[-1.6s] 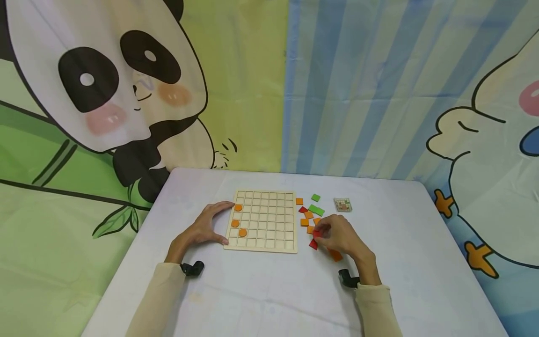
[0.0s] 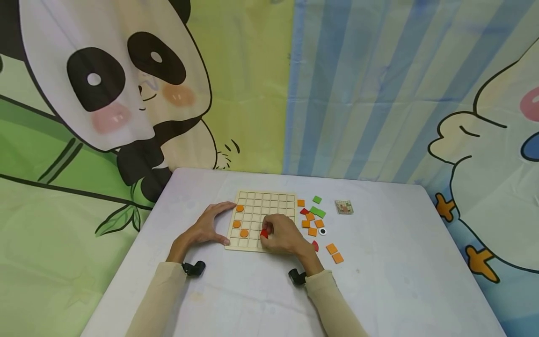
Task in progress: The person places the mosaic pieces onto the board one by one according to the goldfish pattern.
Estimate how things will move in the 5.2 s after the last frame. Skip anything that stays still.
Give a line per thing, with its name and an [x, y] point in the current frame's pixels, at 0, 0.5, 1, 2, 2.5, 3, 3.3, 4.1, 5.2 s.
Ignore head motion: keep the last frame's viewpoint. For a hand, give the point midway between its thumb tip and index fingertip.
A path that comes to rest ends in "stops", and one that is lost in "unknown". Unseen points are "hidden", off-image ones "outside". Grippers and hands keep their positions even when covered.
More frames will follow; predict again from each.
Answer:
red quarter-circle tile: [264, 233] [259, 233] [256, 233] stops
right hand: [261, 237] [252, 234] [250, 240] [249, 236] [249, 234] [249, 235] [250, 236] [250, 237] [261, 231]

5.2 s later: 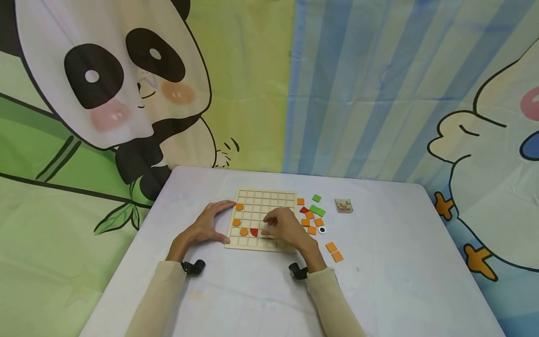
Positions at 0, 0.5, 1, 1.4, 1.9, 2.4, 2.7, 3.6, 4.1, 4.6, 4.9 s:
round black-and-white eye tile: [322, 229] [322, 229] [322, 229] [323, 229] [322, 226] [302, 226] [291, 228] [263, 223] [257, 222] stops
right hand: [260, 230] [296, 224] [319, 228] [321, 232] [319, 229] [300, 230] [289, 231] [260, 227] [254, 225] stops

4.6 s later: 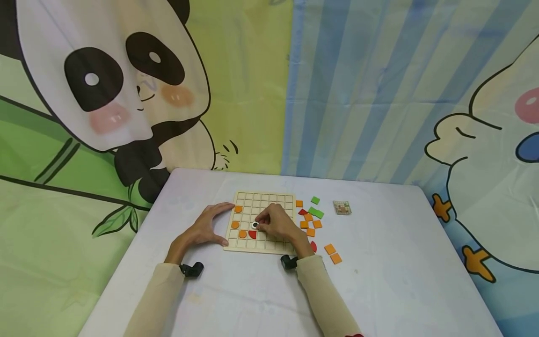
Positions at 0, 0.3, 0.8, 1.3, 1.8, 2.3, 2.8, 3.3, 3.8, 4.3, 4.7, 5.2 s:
orange square tile: [311, 232] [311, 232] [311, 232] [311, 232] [311, 232] [311, 232] [311, 232] [311, 232] [312, 233] [310, 230] [299, 224] [277, 220]
right hand: [253, 225] [251, 226] [251, 227] [254, 227] [280, 224] [298, 224] [305, 225] [309, 232] [310, 235] [308, 233] [297, 228] [275, 223]

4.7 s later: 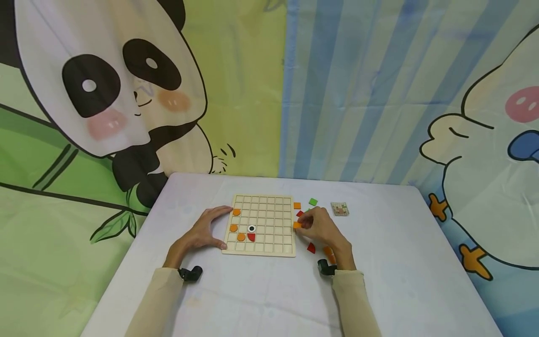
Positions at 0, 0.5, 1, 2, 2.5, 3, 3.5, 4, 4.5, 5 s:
orange square tile: [297, 226] [275, 222] [259, 219] [255, 221] stops
right hand: [296, 229] [273, 224] [257, 221] [255, 220] [253, 221] [251, 221] [253, 219] [268, 218] [291, 224] [305, 243]

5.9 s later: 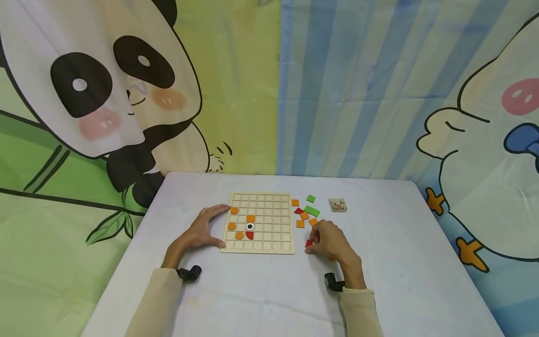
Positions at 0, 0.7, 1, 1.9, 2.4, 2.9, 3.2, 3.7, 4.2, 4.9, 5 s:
red quarter-circle tile: [309, 243] [307, 240] [299, 232] [271, 217] [268, 215] [262, 212] [257, 208] [253, 211] stops
right hand: [308, 249] [305, 244] [297, 236] [268, 219] [266, 216] [259, 212] [254, 210] [251, 211] [250, 210] [254, 203] [259, 202]

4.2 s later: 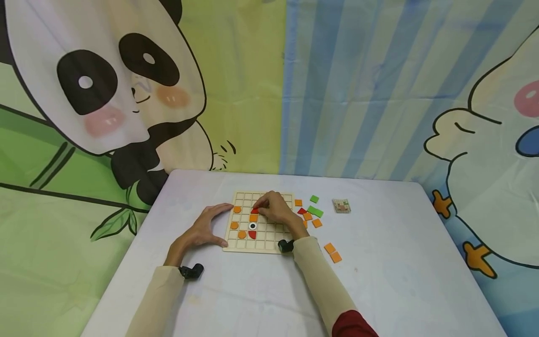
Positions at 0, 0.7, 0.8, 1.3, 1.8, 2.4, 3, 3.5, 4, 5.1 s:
orange square tile: [317, 223] [317, 223] [317, 223] [317, 223] [317, 223] [317, 223] [317, 223] [317, 223] [318, 225] [285, 229]
right hand: [253, 209] [257, 202] [261, 201] [283, 202] [291, 205] [300, 211] [313, 221] [316, 226] [317, 227] [283, 232]

